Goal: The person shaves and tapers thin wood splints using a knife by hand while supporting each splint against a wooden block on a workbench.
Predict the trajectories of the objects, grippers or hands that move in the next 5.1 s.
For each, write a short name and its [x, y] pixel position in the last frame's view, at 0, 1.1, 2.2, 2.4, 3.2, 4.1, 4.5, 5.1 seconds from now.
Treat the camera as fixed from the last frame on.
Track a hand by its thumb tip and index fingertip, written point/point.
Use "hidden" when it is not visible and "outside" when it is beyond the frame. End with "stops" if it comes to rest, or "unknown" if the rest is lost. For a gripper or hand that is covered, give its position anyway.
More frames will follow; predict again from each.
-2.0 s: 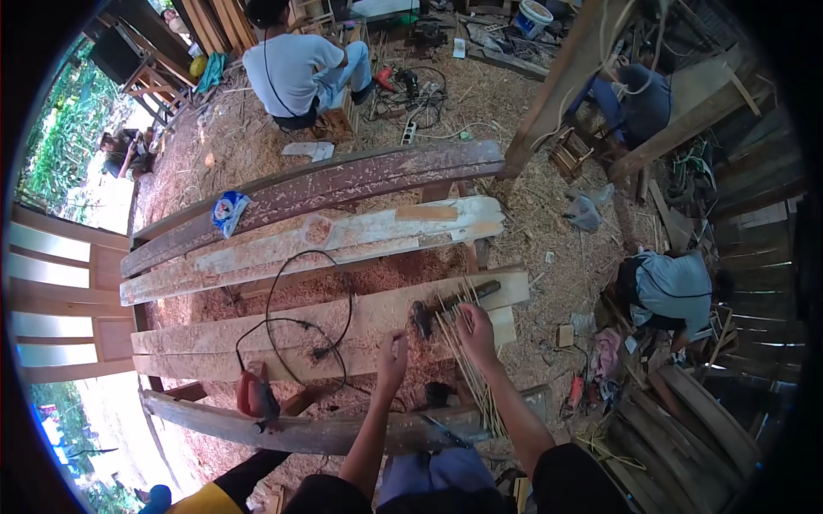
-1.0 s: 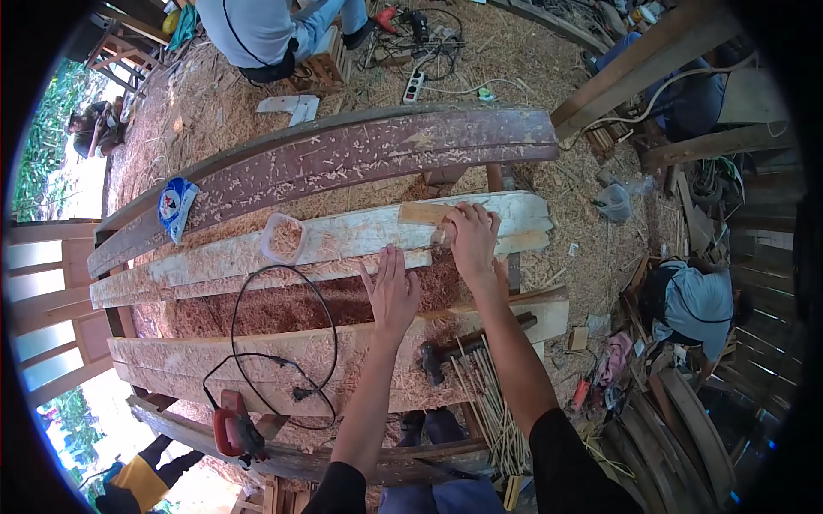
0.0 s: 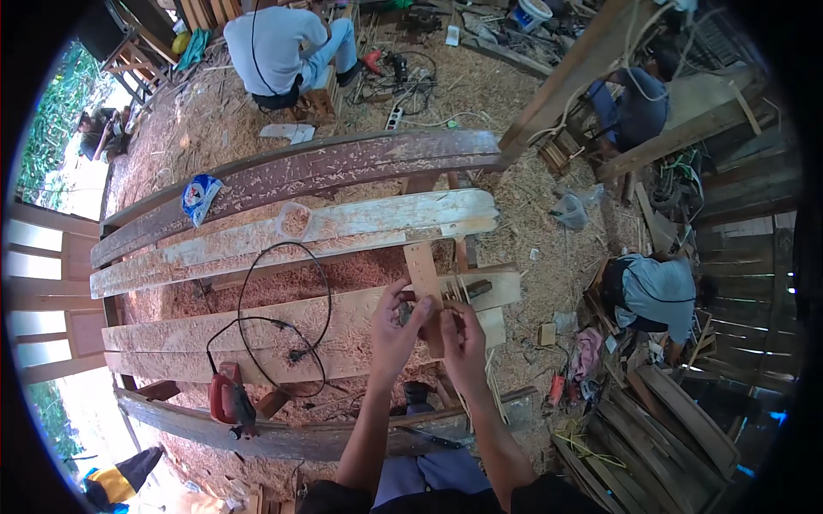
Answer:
small flat light wooden block: [426, 293] [412, 445] [376, 451] [374, 450] [411, 437] [415, 426] stops
black-handled knife: [432, 438] [432, 438] [433, 430] [431, 446] [465, 433] [481, 434] [479, 439] [475, 465]
left hand: [427, 298]/[417, 278] [409, 443]/[410, 438] [378, 446]/[378, 445] [376, 451]/[374, 449] [412, 444]/[401, 430] [417, 431]/[408, 421] stops
right hand: [444, 313]/[444, 303] [464, 449]/[467, 437] [434, 439]/[442, 423] [430, 448]/[438, 440] [469, 434]/[478, 427] [482, 427]/[491, 424] [481, 434]/[490, 429] [476, 458]/[483, 454]

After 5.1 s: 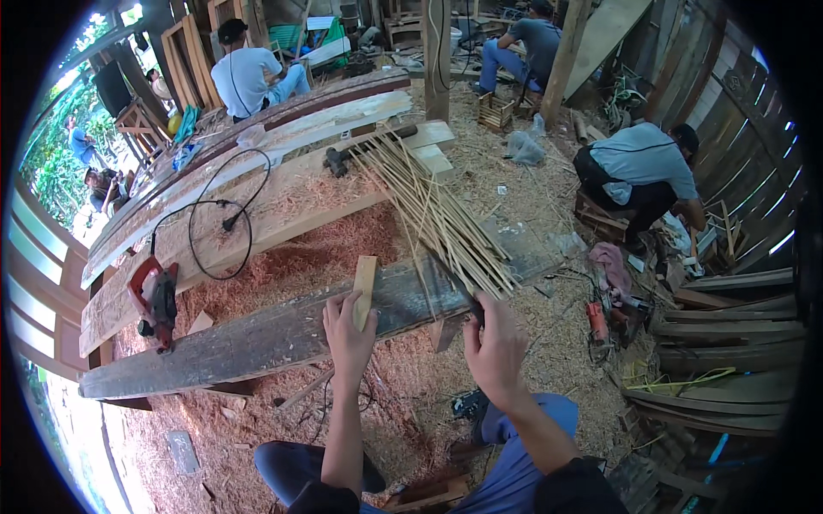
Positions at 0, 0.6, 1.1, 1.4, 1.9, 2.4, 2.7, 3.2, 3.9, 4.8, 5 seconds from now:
black-handled knife: [462, 289] [462, 342] [381, 400] [416, 365] [390, 346] [415, 343] [419, 354] [379, 357] [365, 353] stops
thin wood splint: hidden [463, 281] [384, 361] [366, 281] [389, 308] [420, 340] [410, 345] [383, 350] [377, 346] [381, 351] [384, 349]
left hand: [371, 311]/[357, 289] [397, 348]/[385, 330] [397, 380]/[395, 360] [370, 379]/[381, 375] [384, 372]/[395, 370] [402, 372]/[411, 373] [401, 375]/[410, 364] [380, 362]/[389, 363] [375, 366]/[385, 374] stops
right hand: [475, 318]/[479, 291] [483, 379]/[490, 349] [412, 421]/[418, 393] [401, 379]/[411, 352] [381, 355]/[388, 358] [407, 362]/[409, 363] [403, 356]/[404, 350] [397, 367]/[406, 346] [385, 360]/[400, 342] [382, 364]/[408, 359] [383, 366]/[411, 355]

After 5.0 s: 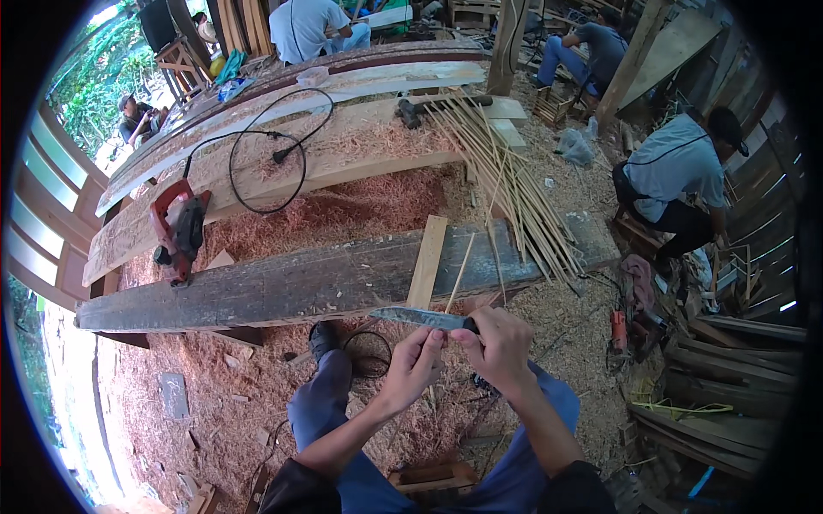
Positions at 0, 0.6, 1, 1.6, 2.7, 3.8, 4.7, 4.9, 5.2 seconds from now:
black-handled knife: [432, 319] [532, 250] [449, 302] [431, 325] [435, 321] [426, 331] [423, 324] [440, 302] [426, 320]
thin wood splint: [446, 312] [445, 342] [437, 321] [435, 325] [438, 328] [431, 327] [419, 330] [436, 337] [416, 327]
left hand: [434, 329]/[446, 338] [430, 338]/[441, 355] [430, 326]/[444, 329] [435, 334]/[438, 341] [437, 332]/[440, 339] [427, 333]/[431, 350] [421, 330]/[430, 342] [428, 338]/[434, 346] [421, 331]/[431, 334]
right hand: [451, 328]/[474, 323] [481, 320]/[502, 315] [466, 313]/[478, 298] [442, 335]/[464, 326] [449, 330]/[467, 317] [443, 340]/[455, 322] [447, 339]/[459, 326] [456, 326]/[467, 317] [450, 335]/[460, 328]

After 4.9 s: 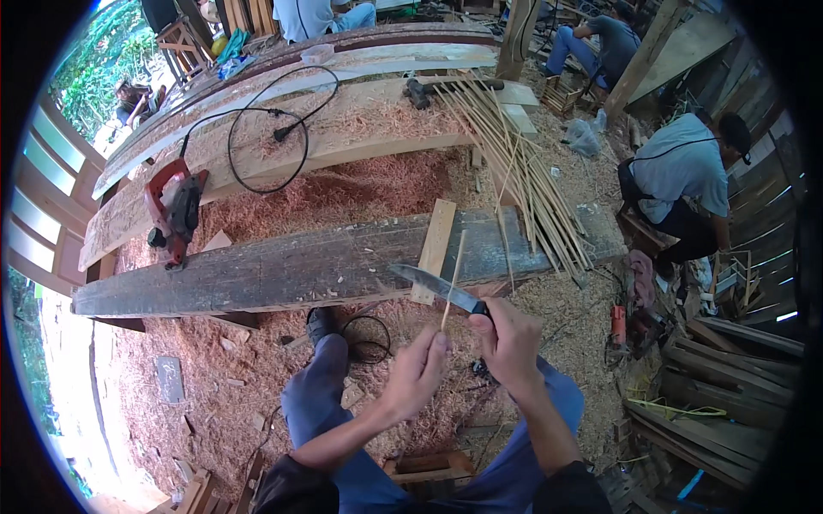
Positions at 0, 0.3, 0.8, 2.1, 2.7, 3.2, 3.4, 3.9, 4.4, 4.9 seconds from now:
black-handled knife: [447, 292] [432, 310] [475, 273] [432, 328] [477, 305] [433, 328] [433, 331] [427, 319] stops
thin wood splint: [441, 329] [421, 317] [446, 337] [437, 328] [437, 338] [437, 331] [438, 333] [435, 323] [428, 323] [424, 324]
right hand: [464, 318]/[474, 308] [457, 327]/[467, 320] [494, 299]/[503, 294] [454, 339]/[471, 325] [505, 311]/[514, 309] [452, 341]/[464, 332] [454, 345]/[467, 335] [448, 333]/[466, 320] [443, 333]/[454, 322] [439, 335]/[456, 327]

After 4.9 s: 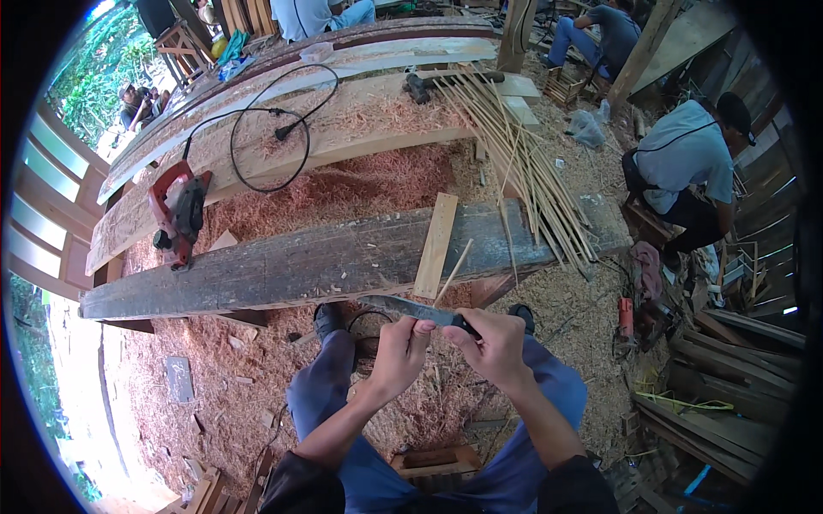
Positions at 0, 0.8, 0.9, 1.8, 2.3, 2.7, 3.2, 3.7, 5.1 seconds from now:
left hand: [428, 317]/[427, 327] [432, 319]/[434, 332] [433, 320]/[434, 333] [429, 312]/[433, 333] [429, 310]/[428, 332] [427, 307]/[427, 325] [420, 310]/[430, 324] [417, 303]/[423, 322] [418, 304]/[424, 327]
right hand: [441, 329]/[459, 321] [445, 330]/[455, 324] [447, 328]/[458, 325] [445, 319]/[459, 308] [444, 325]/[453, 309] [440, 319]/[461, 302] [449, 320]/[461, 309] [451, 324]/[472, 310] [447, 314]/[471, 304]

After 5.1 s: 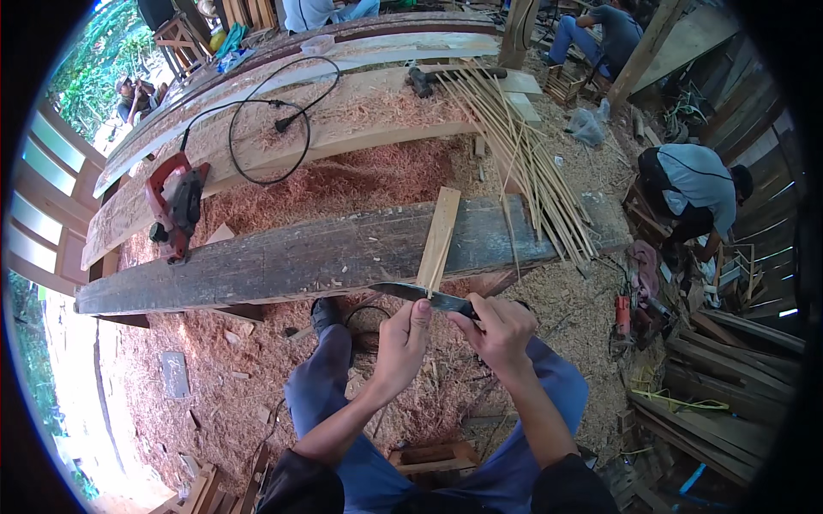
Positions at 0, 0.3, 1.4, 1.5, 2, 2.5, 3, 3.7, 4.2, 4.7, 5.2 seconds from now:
black-handled knife: [435, 298] [442, 302] [446, 335] [437, 328] [522, 260] [429, 329] [471, 309] [436, 324] [449, 313] [446, 329] [462, 321]
thin wood splint: [426, 302] [432, 311] [415, 333] [426, 333] [440, 339] [437, 336] [419, 339] [437, 333] [441, 328] [449, 340] [435, 345]
left hand: [422, 299]/[427, 322] [428, 309]/[438, 326] [414, 322]/[422, 328] [423, 328]/[430, 333] [439, 335]/[446, 345] [435, 333]/[436, 352] [419, 322]/[424, 342] [435, 329]/[434, 348] [440, 322]/[444, 343] [446, 335]/[449, 356] [431, 330]/[439, 346]
right hand: [451, 310]/[475, 299] [458, 316]/[479, 302] [466, 339]/[486, 323] [460, 336]/[479, 319] [526, 282]/[532, 279] [454, 339]/[473, 321] [495, 313]/[506, 307] [457, 332]/[483, 321] [466, 326]/[493, 322] [467, 333]/[496, 326] [474, 330]/[499, 327]

